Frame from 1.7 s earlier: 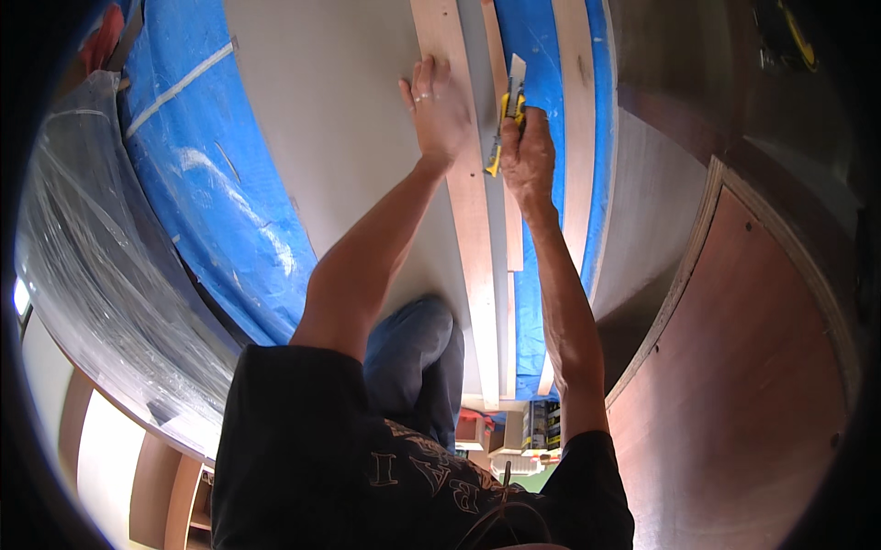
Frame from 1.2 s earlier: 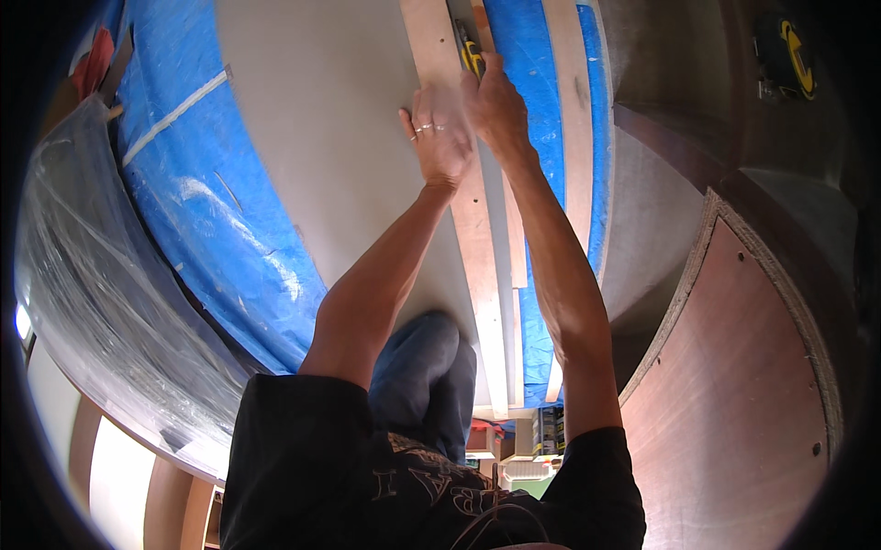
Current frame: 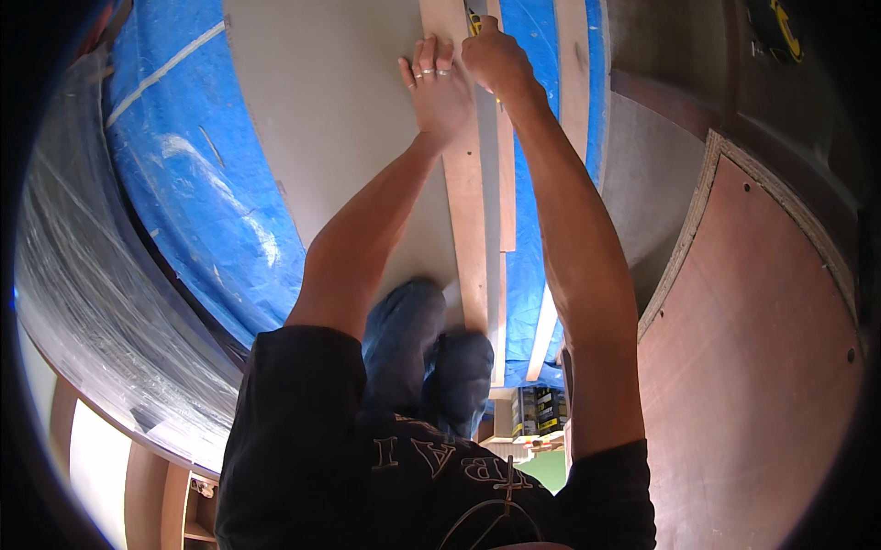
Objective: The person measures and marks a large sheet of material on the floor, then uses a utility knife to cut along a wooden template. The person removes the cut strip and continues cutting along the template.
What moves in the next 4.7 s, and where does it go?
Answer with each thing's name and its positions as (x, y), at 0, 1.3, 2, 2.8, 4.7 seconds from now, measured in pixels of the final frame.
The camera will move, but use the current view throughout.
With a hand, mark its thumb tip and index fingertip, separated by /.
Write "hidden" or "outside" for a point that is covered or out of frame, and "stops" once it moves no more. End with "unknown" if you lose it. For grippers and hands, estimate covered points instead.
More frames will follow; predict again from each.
yellow and black utility knife: (475, 26) hidden (520, 151) (481, 35) (487, 154)
right hand: (465, 50)/(485, 36) (483, 164)/(492, 143) (514, 162)/(519, 139) (482, 49)/(491, 29) (486, 174)/(494, 154)

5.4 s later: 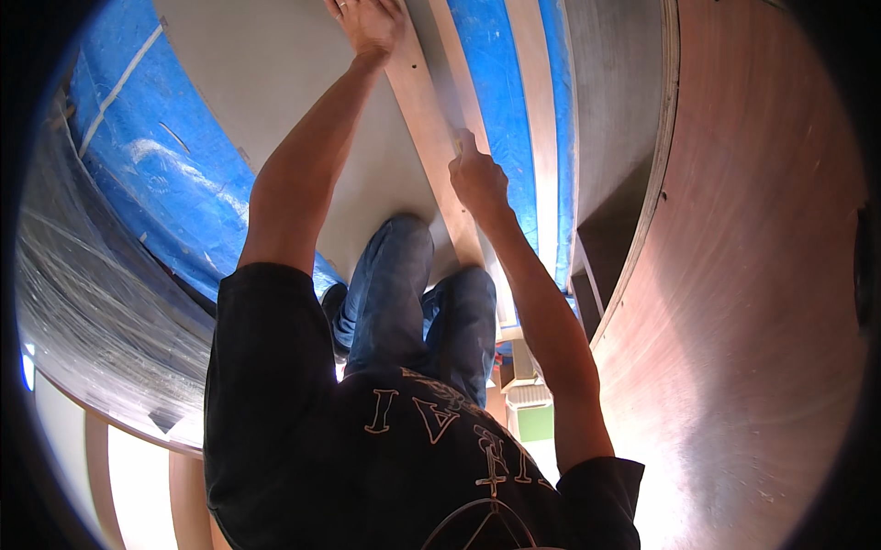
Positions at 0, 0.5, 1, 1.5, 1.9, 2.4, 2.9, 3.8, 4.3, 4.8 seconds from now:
yellow and black utility knife: (460, 147) (466, 173) (487, 158) outside outside outside outside (431, 48) (454, 114) (465, 164)
right hand: (458, 159)/(463, 136) (465, 186)/(471, 162) (485, 173)/(492, 143) outside outside outside outside (436, 74)/(445, 53) (452, 131)/(458, 107) (463, 180)/(469, 154)

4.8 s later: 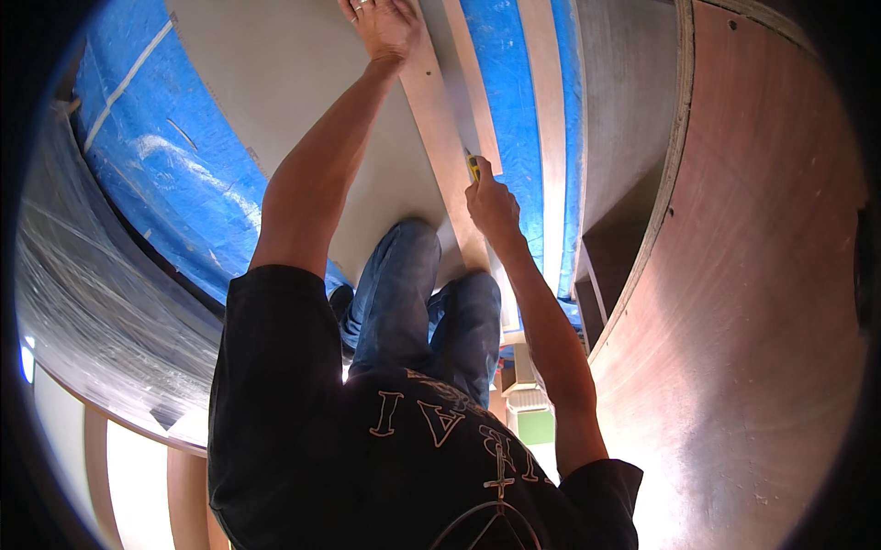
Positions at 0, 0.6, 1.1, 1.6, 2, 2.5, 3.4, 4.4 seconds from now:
yellow and black utility knife: (475, 170) (486, 159) outside outside outside (442, 43) (467, 136) (478, 198)
right hand: (473, 186)/(479, 161) (485, 174)/(490, 147) outside outside (405, 6)/outside (447, 78)/(455, 58) (463, 149)/(468, 125) (478, 214)/(482, 189)

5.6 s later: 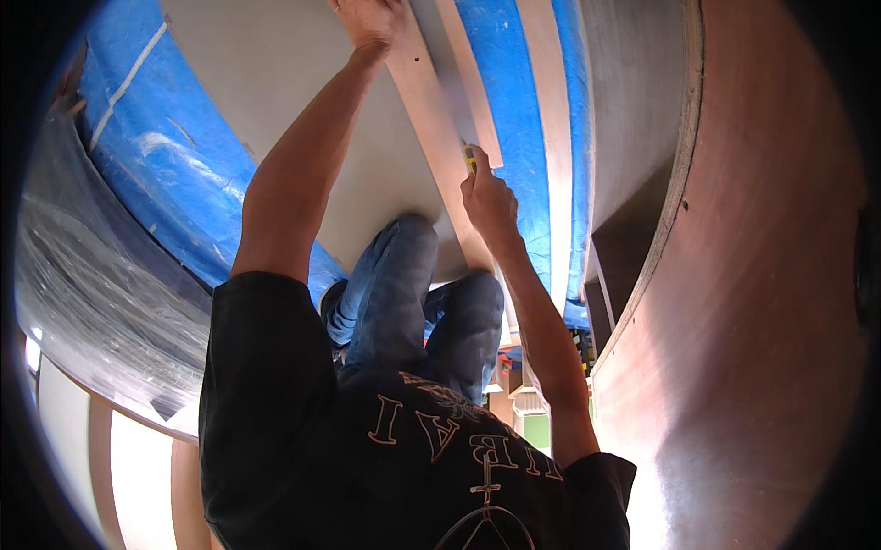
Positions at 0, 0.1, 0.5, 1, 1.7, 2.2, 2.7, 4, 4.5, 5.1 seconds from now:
yellow and black utility knife: (471, 162) (472, 166) (481, 199) (481, 209) (485, 227) (512, 297) (493, 310) (488, 277) (492, 276) (480, 305)
left hand: outside outside outside outside outside (387, 11)/outside (416, 260)/(428, 251) (353, 306)/(352, 294) (350, 314)/(354, 308) (329, 340)/(328, 332)
right hand: (470, 179)/(476, 151) (470, 184)/(475, 157) (480, 220)/(485, 195) (480, 228)/(486, 204) (482, 239)/(491, 217) (496, 302)/(521, 292) (482, 311)/(501, 307) (474, 279)/(495, 275) (477, 278)/(497, 275) (461, 305)/(480, 294)

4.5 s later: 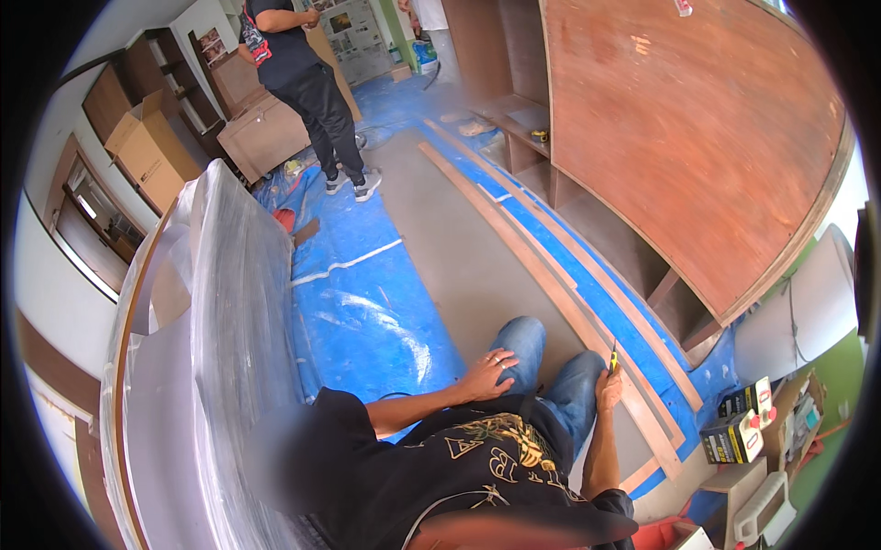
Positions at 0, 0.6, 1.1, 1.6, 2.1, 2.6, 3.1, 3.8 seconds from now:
yellow and black utility knife: (613, 362) (609, 345) (575, 251) (563, 357) (572, 355) stops
left hand: (511, 380)/(516, 360) (504, 332)/(507, 306) (481, 100)/(508, 50) (497, 350)/(510, 328) (536, 369)/(537, 349) (538, 370)/(539, 352) (538, 370)/(541, 351) (542, 370)/(547, 351)
right hand: (605, 371)/(617, 362) (596, 349)/(604, 340) (577, 262)/(556, 223) (557, 347)/(556, 351) (559, 358)/(563, 357) stops

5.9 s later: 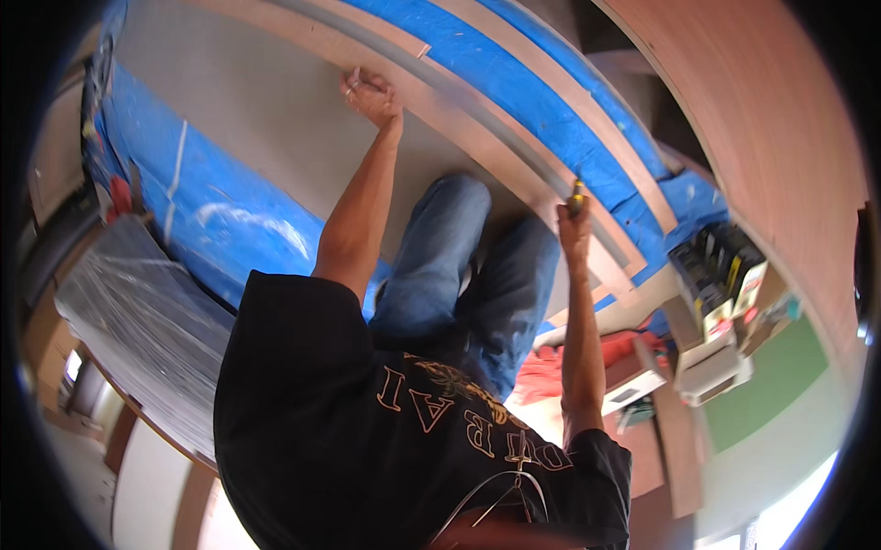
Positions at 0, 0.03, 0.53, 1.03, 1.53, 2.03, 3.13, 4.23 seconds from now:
yellow and black utility knife: (575, 201) (567, 195) (544, 176) (541, 180) (537, 184) (538, 179) (450, 97) (499, 138)
right hand: (565, 208)/(575, 206) (555, 202)/(566, 200) (527, 185)/(541, 187) (520, 183)/(534, 187) (521, 185)/(535, 188) (522, 181)/(536, 183) (444, 96)/(464, 107) (497, 141)/(511, 150)

